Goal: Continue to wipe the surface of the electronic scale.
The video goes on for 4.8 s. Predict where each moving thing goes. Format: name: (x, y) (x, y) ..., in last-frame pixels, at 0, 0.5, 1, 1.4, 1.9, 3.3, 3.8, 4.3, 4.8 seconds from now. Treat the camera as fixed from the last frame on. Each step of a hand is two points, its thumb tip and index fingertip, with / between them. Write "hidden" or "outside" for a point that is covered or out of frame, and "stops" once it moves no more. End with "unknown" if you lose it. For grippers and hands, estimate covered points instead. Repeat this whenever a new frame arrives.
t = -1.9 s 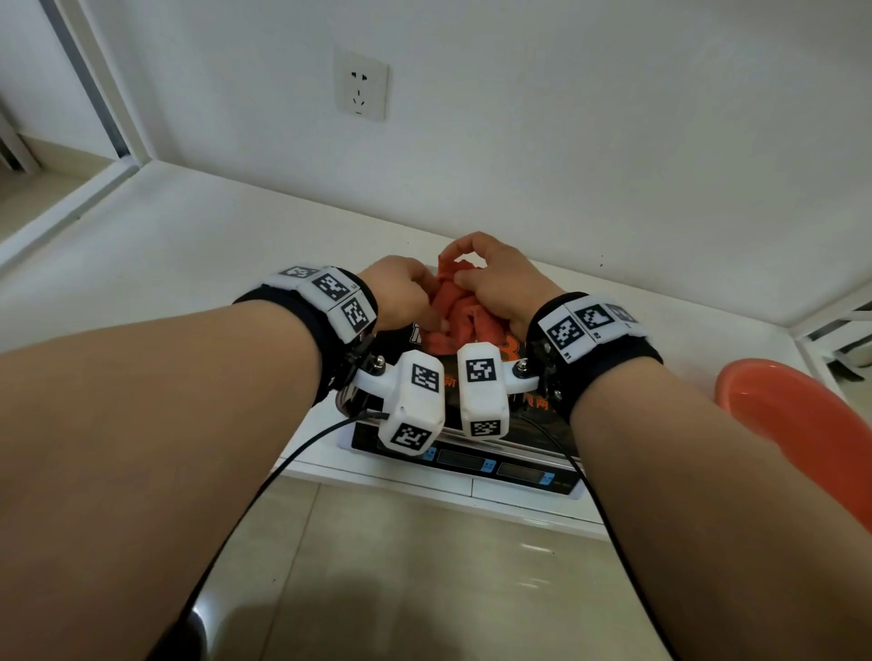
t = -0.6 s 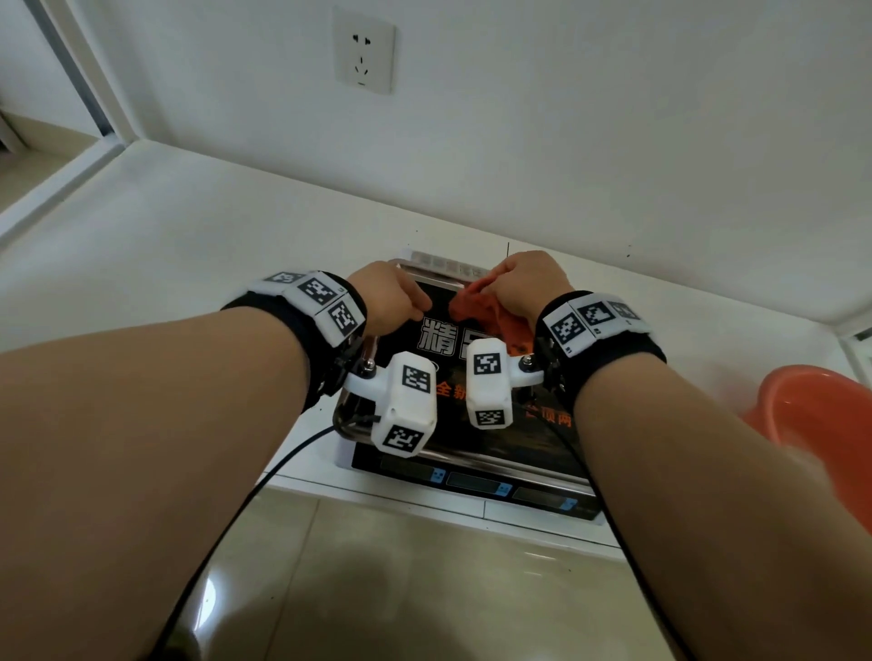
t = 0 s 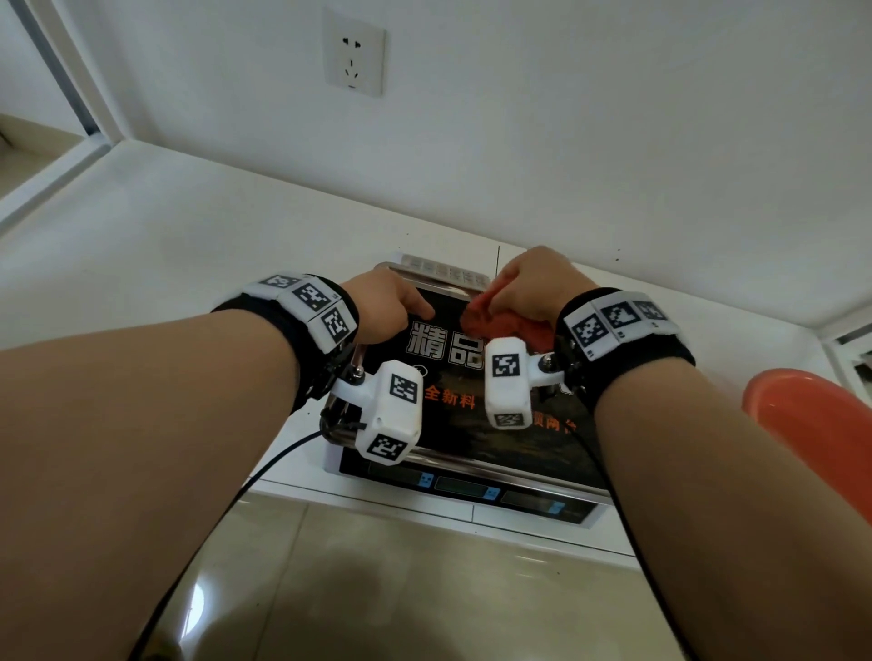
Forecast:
red cloth: (501, 323) (488, 341) (483, 330) (530, 317) (519, 329) (560, 371) (581, 367) (557, 366) (569, 352)
left hand: (398, 318)/(434, 312) (397, 321)/(430, 313) (396, 316)/(437, 316) (399, 309)/(441, 309) (407, 311)/(453, 312) (427, 324)/(462, 318) (444, 320)/(454, 314) (437, 323)/(458, 315) (436, 325)/(461, 317)
right hand: (489, 310)/(482, 303) (480, 342)/(490, 328) (459, 315)/(474, 312) (525, 320)/(524, 310) (517, 322)/(504, 312) (542, 363)/(533, 354) (579, 362)/(567, 355) (538, 349)/(529, 343) (570, 332)/(571, 329)

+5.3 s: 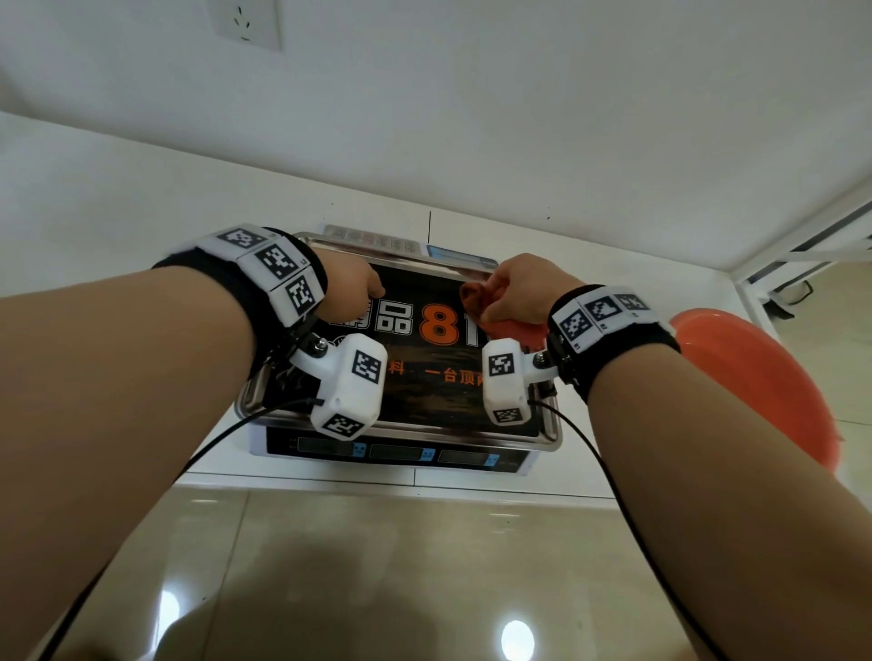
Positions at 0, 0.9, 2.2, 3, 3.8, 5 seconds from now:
red cloth: (497, 323) (509, 343) (505, 328) (527, 365) (541, 370) (543, 397)
left hand: (352, 293)/(382, 283) (348, 297)/(381, 282) (350, 300)/(379, 281) (348, 303)/(372, 287) (357, 301)/(383, 287) (390, 324)/(416, 306)
right hand: (482, 314)/(487, 299) (507, 336)/(501, 326) (512, 319)/(504, 308) (533, 351)/(520, 347) (542, 372)/(537, 352) (545, 402)/(538, 382)

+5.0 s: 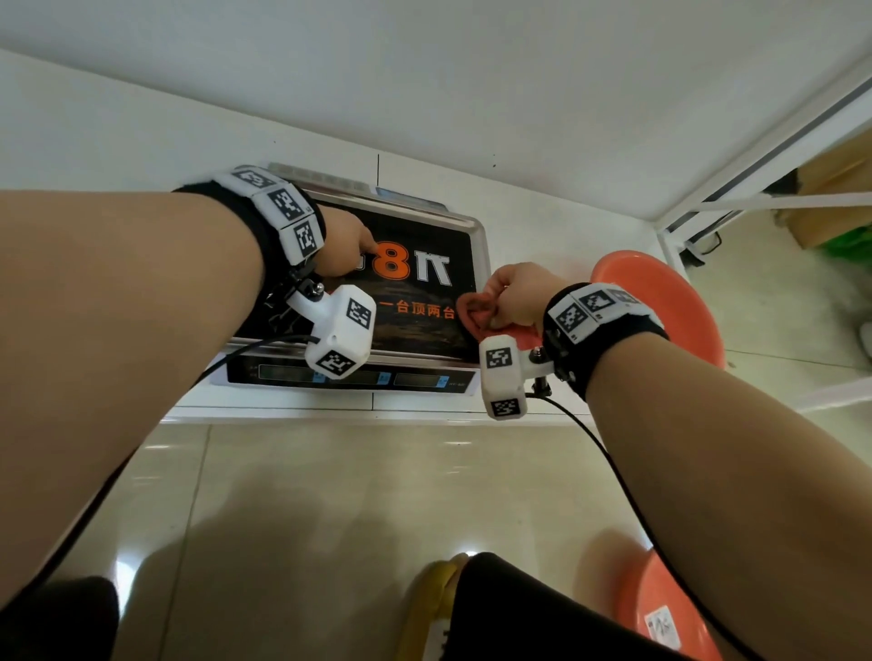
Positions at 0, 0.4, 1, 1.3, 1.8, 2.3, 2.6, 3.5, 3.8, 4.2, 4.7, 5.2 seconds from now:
red cloth: (486, 322) (464, 299) (432, 329) (486, 317) (465, 286) (432, 306) (473, 298) (432, 278) (442, 288) (436, 268) (381, 255) (401, 241)
left hand: (344, 254)/(369, 240) (348, 252)/(363, 239) (355, 246)/(373, 236) (352, 253)/(371, 241) (347, 256)/(370, 245) (346, 252)/(373, 242) (346, 247)/(368, 238) (337, 239)/(375, 228) (352, 234)/(356, 218) (310, 212)/(316, 212) (271, 221)/(296, 218) (259, 232)/(276, 225)
right hand: (488, 326)/(483, 308) (475, 316)/(470, 295) (448, 337)/(448, 330) (489, 312)/(491, 307) (477, 279)/(484, 290) (436, 281)/(445, 293) (473, 277)/(478, 287) (418, 276)/(422, 266) (430, 265)/(447, 260) (425, 265)/(429, 258) (382, 273)/(375, 258) (395, 247)/(387, 241)

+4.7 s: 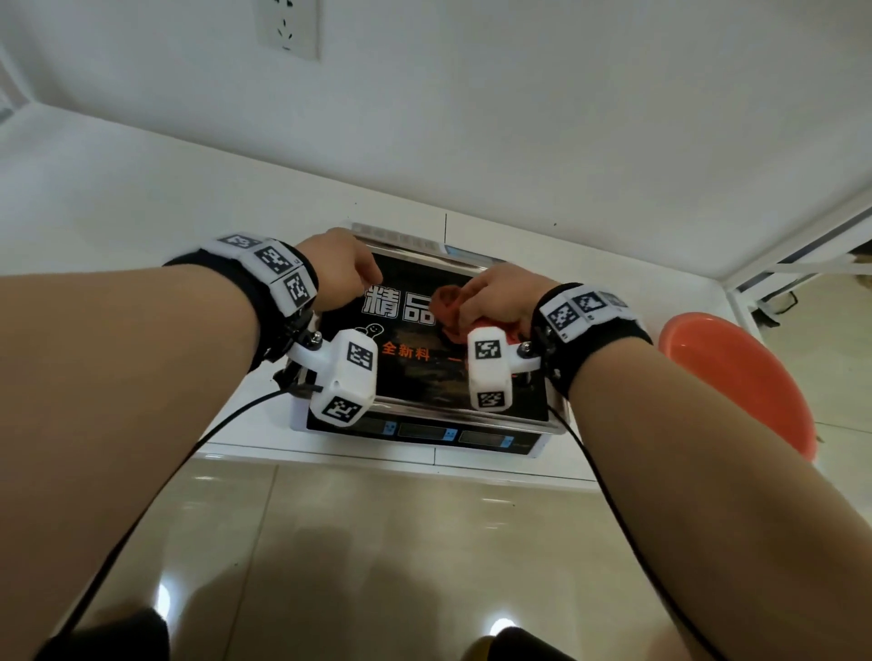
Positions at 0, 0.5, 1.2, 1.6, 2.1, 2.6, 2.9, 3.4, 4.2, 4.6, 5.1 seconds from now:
red cloth: (455, 315) (470, 298) (458, 302) (416, 319) (449, 308) (438, 310) (397, 303) (420, 314) (453, 313) (438, 348) (454, 314)
left hand: (361, 283)/(380, 279) (349, 292)/(362, 285) (344, 287)/(352, 283) (346, 295)/(350, 285) (357, 303)/(345, 306) (333, 307)/(343, 319) (340, 317)/(348, 324) (334, 322)/(347, 335) (350, 295)/(364, 289) (338, 294)/(382, 291) (336, 297)/(378, 292)
right hand: (456, 332)/(449, 317) (464, 305)/(456, 298) (470, 289)/(458, 287) (427, 330)/(407, 312) (453, 299)/(440, 299) (442, 303)/(427, 295) (405, 300)/(390, 293) (428, 307)/(405, 301) (459, 312)/(439, 295) (445, 342)/(425, 338) (458, 295)/(449, 300)

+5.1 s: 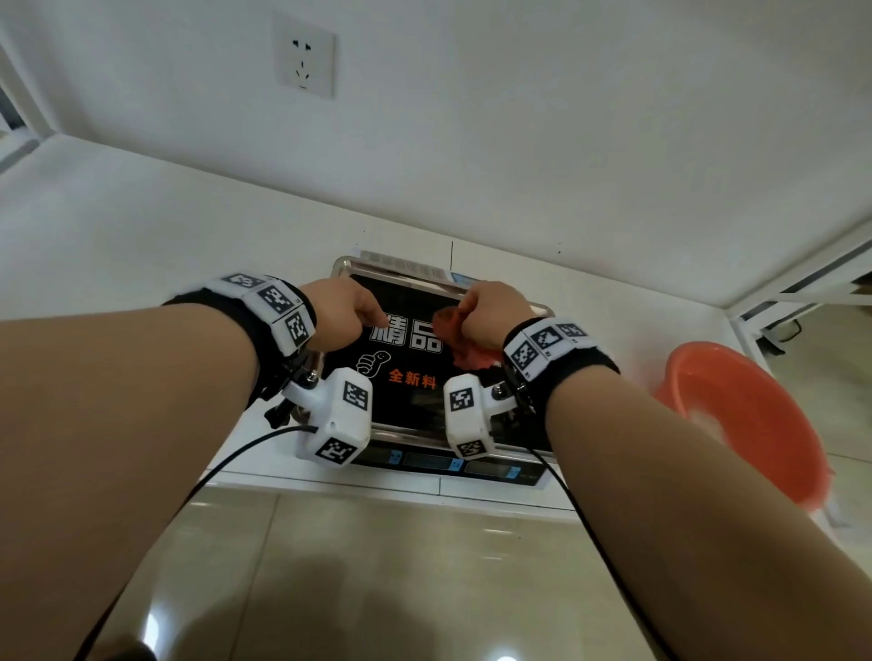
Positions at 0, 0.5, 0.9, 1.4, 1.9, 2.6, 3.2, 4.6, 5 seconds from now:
red cloth: (461, 342) (450, 364) (467, 355) (495, 364) (462, 356) (442, 351) (477, 363) (518, 371) (515, 373)
left hand: (345, 325)/(386, 320) (354, 330)/(388, 329) (356, 326)/(387, 322) (366, 326)/(389, 327) (359, 328)/(389, 330) (352, 331)/(386, 335) (358, 330)/(389, 334) (393, 341)/(415, 344) (390, 344)/(414, 345)
right hand: (465, 324)/(456, 329) (458, 360)/(439, 356) (470, 354)/(469, 345) (489, 351)/(496, 356) (451, 349)/(457, 348) (437, 340)/(438, 335) (490, 365)/(470, 355) (520, 351)/(523, 358) (516, 368)/(521, 364)

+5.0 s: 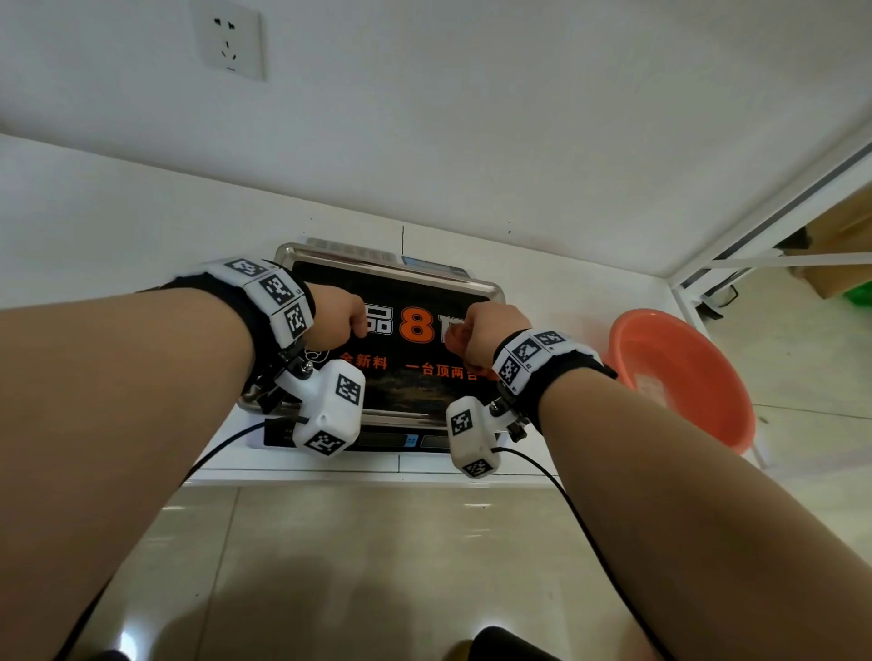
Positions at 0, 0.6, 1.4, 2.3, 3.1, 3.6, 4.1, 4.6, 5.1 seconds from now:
red cloth: (463, 348) (486, 367) (495, 374) (468, 406) (471, 364) (460, 373) (444, 350) (421, 344) (396, 351)
left hand: (335, 326)/(361, 327) (340, 326)/(359, 324) (341, 331)/(362, 330) (341, 330)/(362, 330) (341, 330)/(360, 330) (337, 331)/(359, 332) (325, 319)/(359, 328) (312, 304)/(337, 319) (325, 338)/(325, 325)
right hand: (464, 343)/(469, 339) (492, 361)/(490, 356) (503, 379)/(496, 367) (452, 396)/(461, 387) (465, 358)/(461, 342) (461, 355)/(460, 368) (452, 344)/(444, 335) (428, 343)/(417, 337) (408, 345)/(389, 340)

